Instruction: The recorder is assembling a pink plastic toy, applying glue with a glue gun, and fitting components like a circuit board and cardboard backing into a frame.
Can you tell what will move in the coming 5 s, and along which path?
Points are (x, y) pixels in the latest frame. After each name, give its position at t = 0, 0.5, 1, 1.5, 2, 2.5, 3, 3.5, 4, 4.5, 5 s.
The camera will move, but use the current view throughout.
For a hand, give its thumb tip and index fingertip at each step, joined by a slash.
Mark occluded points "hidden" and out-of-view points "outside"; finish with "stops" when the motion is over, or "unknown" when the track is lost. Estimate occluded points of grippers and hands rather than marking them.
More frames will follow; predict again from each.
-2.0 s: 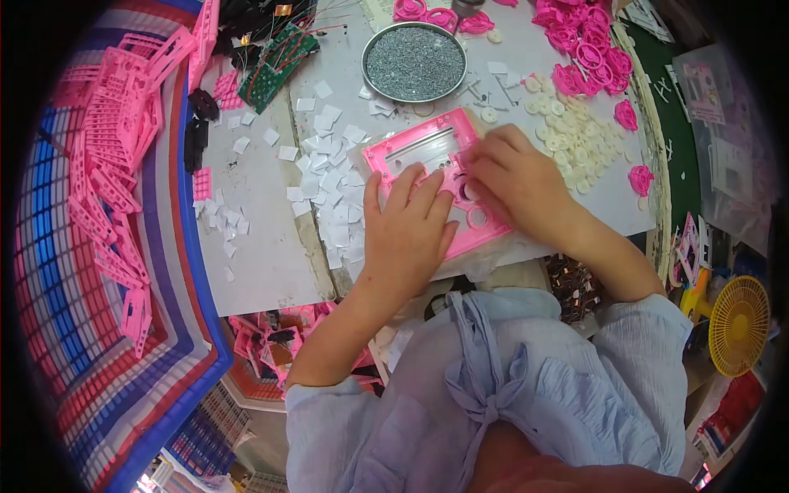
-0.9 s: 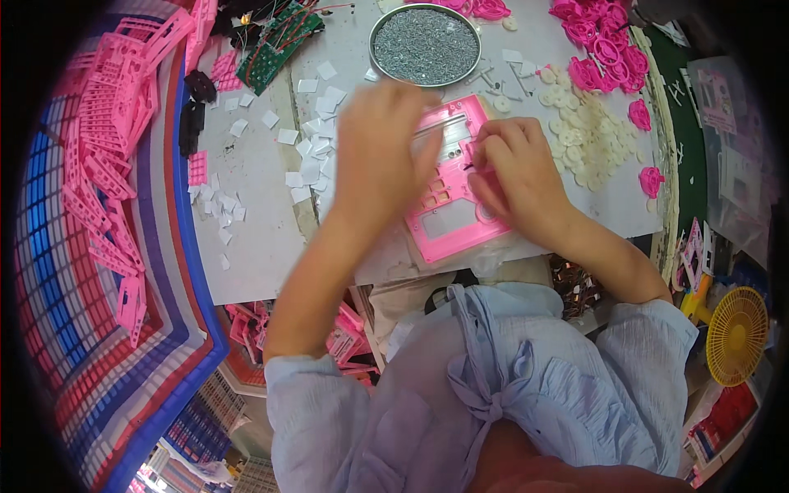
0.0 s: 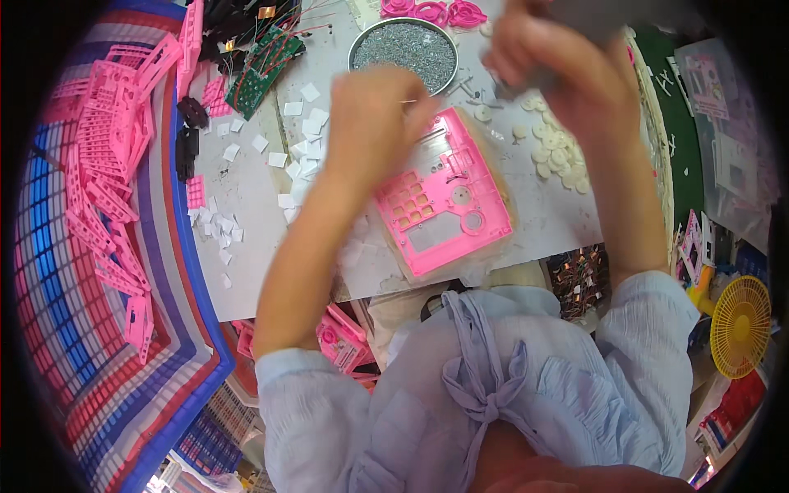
gray electric screwdriver: (594, 22) (661, 208) (666, 180) (656, 166) (620, 146) (617, 156) (605, 155) (561, 176) outside (623, 4) (663, 18)
left hand: (434, 105)/(418, 102) (474, 231)/(471, 223) (461, 234)/(463, 203) (450, 226)/(459, 200) (449, 226)/(459, 204) (442, 223)/(455, 205) (450, 229)/(458, 208) (448, 226)/(452, 209) (217, 112)/(215, 111) (236, 85)/(221, 82) (240, 99)/(228, 80)
right hand: (536, 33)/outside (548, 254)/(560, 190) (579, 208)/(577, 153) (537, 192)/(545, 147) (489, 179)/(499, 141) (482, 189)/(492, 151) (473, 191)/(482, 158) (448, 199)/(457, 171) outside (565, 12)/outside (597, 29)/outside

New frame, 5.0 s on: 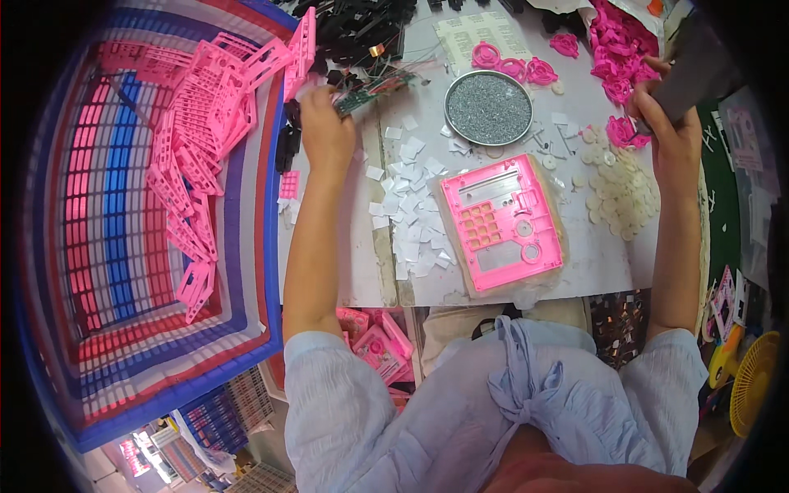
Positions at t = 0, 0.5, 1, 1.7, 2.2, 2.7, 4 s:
gray electric screwdriver: (693, 76) (708, 91) (686, 82) (543, 10) stops
large green and brown circuit board with wires: (370, 94) (412, 108) (403, 115) (403, 115) (403, 115) (403, 115) (404, 125)
pink button keypad: (323, 102) (323, 102) (332, 106) (331, 153) (456, 252) (478, 227) hidden
pink button keypad: hidden (331, 115) (339, 137) (348, 166) (349, 179) stops
left hand: (347, 111)/(339, 92) (377, 134)/(395, 118) (343, 108)/(338, 98) (328, 160)/(322, 150) (438, 262)/(441, 255) (436, 257)/(426, 229) (379, 92)/(371, 96)
right hand: (642, 93)/(642, 63) (656, 124)/(658, 95) (653, 128)/(662, 95) (632, 174)/(638, 138) (485, 272)/(465, 247) (483, 215)/(487, 203) (487, 290)/(469, 227)

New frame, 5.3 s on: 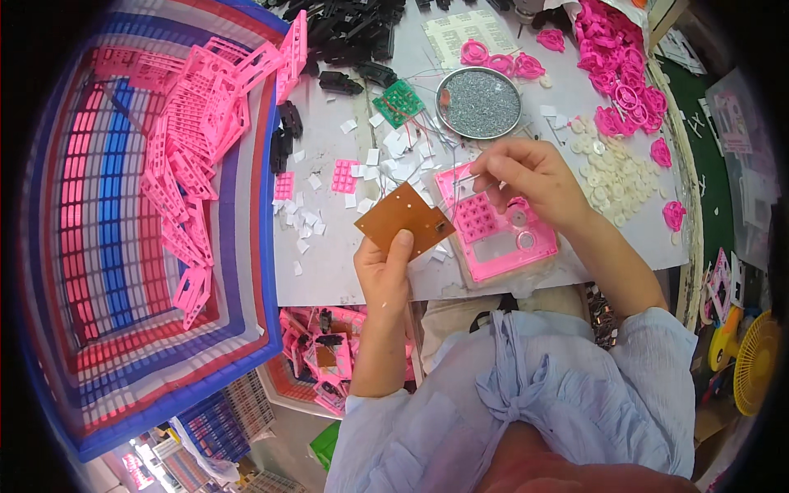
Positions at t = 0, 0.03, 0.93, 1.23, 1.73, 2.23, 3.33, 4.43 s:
large green and brown circuit board with wires: (404, 223) (403, 222) (392, 231) (418, 243) (499, 307) (502, 299) (475, 213) (475, 213)
left hand: (400, 233)/(399, 212) (398, 232)/(396, 211) (380, 242)/(388, 208) (420, 252)/(422, 231) (486, 316)/(501, 297) (505, 322)/(518, 300) (487, 283)/(475, 240) (472, 87)/(470, 87)
right hand: (489, 159)/(476, 171) (488, 163)/(475, 172) (453, 207)/(430, 201) (503, 196)/(493, 198) (637, 306)/(639, 230) (524, 322)/(490, 294) (488, 201)/(470, 150) (497, 258)/(482, 220)

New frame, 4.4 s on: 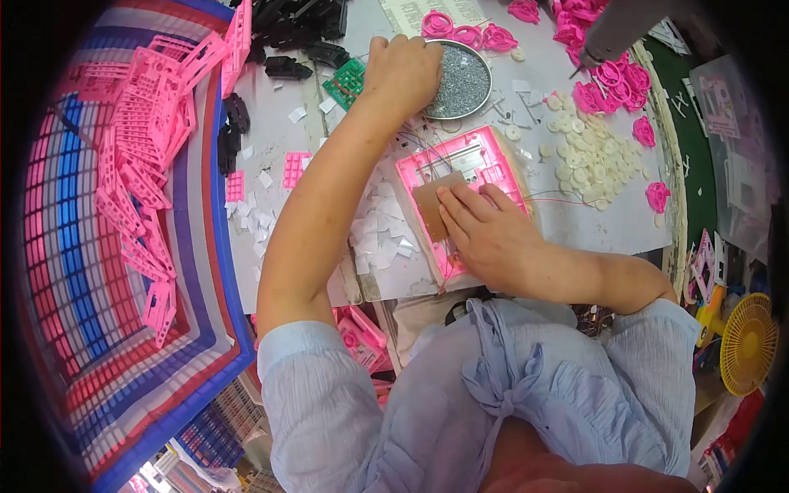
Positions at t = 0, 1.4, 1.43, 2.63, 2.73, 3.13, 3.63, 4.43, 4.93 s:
gray electric screwdriver: (623, 25) (603, 163) (601, 164) (556, 210) (555, 218) (665, 95) (652, 106) (661, 175) (665, 152)
left hand: (434, 62)/(431, 62) (451, 228)/(448, 224) (452, 228)/(449, 224) (448, 243)/(444, 191) (448, 242)/(447, 192) (435, 103)/(435, 93) (443, 60)/(432, 61) (483, 213)/(482, 206) (437, 85)/(431, 82)
right hand: (468, 249)/(450, 210) (480, 212)/(477, 168) (475, 214)/(475, 173) (442, 246)/(453, 229) (444, 247)/(451, 230) (564, 147)/(549, 94) (567, 141)/(563, 110) (566, 215)/(567, 161) (567, 163)/(575, 133)

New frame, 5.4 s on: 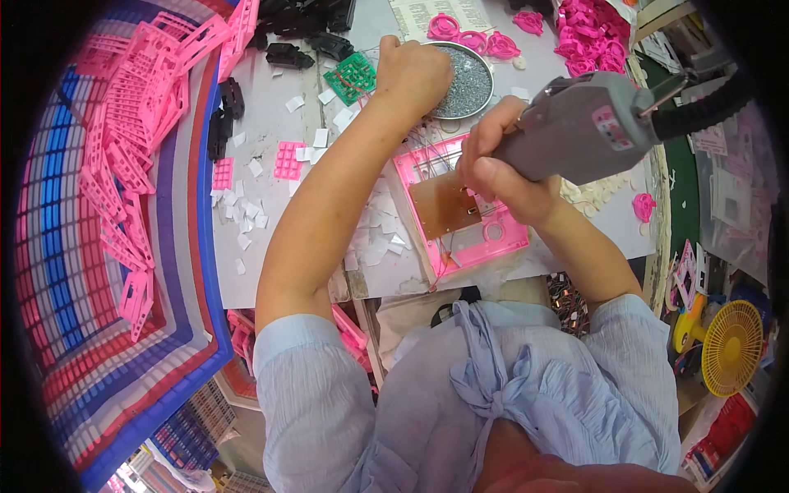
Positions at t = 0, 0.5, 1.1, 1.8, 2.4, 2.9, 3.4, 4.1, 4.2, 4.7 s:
gray electric screwdriver: (573, 133) (545, 158) (590, 157) (532, 127) (505, 98) (519, 44) stops
left hand: (444, 71)/(435, 71) (422, 176)/(419, 172) (432, 219)/(426, 216) (392, 218)/(368, 190) (440, 292)/(431, 284) (406, 244)/(397, 226) (430, 251)/(421, 247) (439, 238)/(430, 228) (442, 239)/(434, 229) (438, 235)/(438, 230)
right hand: (468, 163)/(486, 141) (437, 185)/(458, 169) (443, 218)/(458, 178) (401, 188)/(425, 166) (394, 181)/(403, 159) (470, 254)/(463, 250) (459, 249)/(453, 241) (449, 227)/(462, 219) (453, 228)/(463, 220) (458, 229)/(463, 221)

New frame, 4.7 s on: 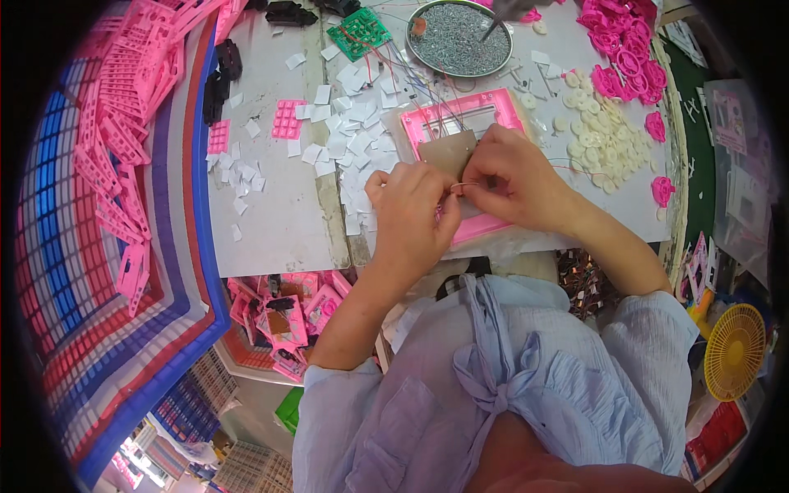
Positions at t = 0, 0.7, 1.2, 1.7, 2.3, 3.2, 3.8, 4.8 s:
left hand: (449, 199)/(450, 192) (451, 205)/(449, 202) (450, 203)/(450, 198) (451, 204)/(449, 203) (455, 208)/(447, 205) (449, 205)/(459, 190) (453, 204)/(456, 185) (419, 233)/(414, 215)
right hand: (471, 193)/(477, 185) (473, 188)/(479, 182) (471, 192)/(480, 184) (476, 198)/(471, 179) (478, 205)/(472, 193) (474, 229)/(472, 214) (482, 224)/(478, 213) (484, 238)/(465, 215)

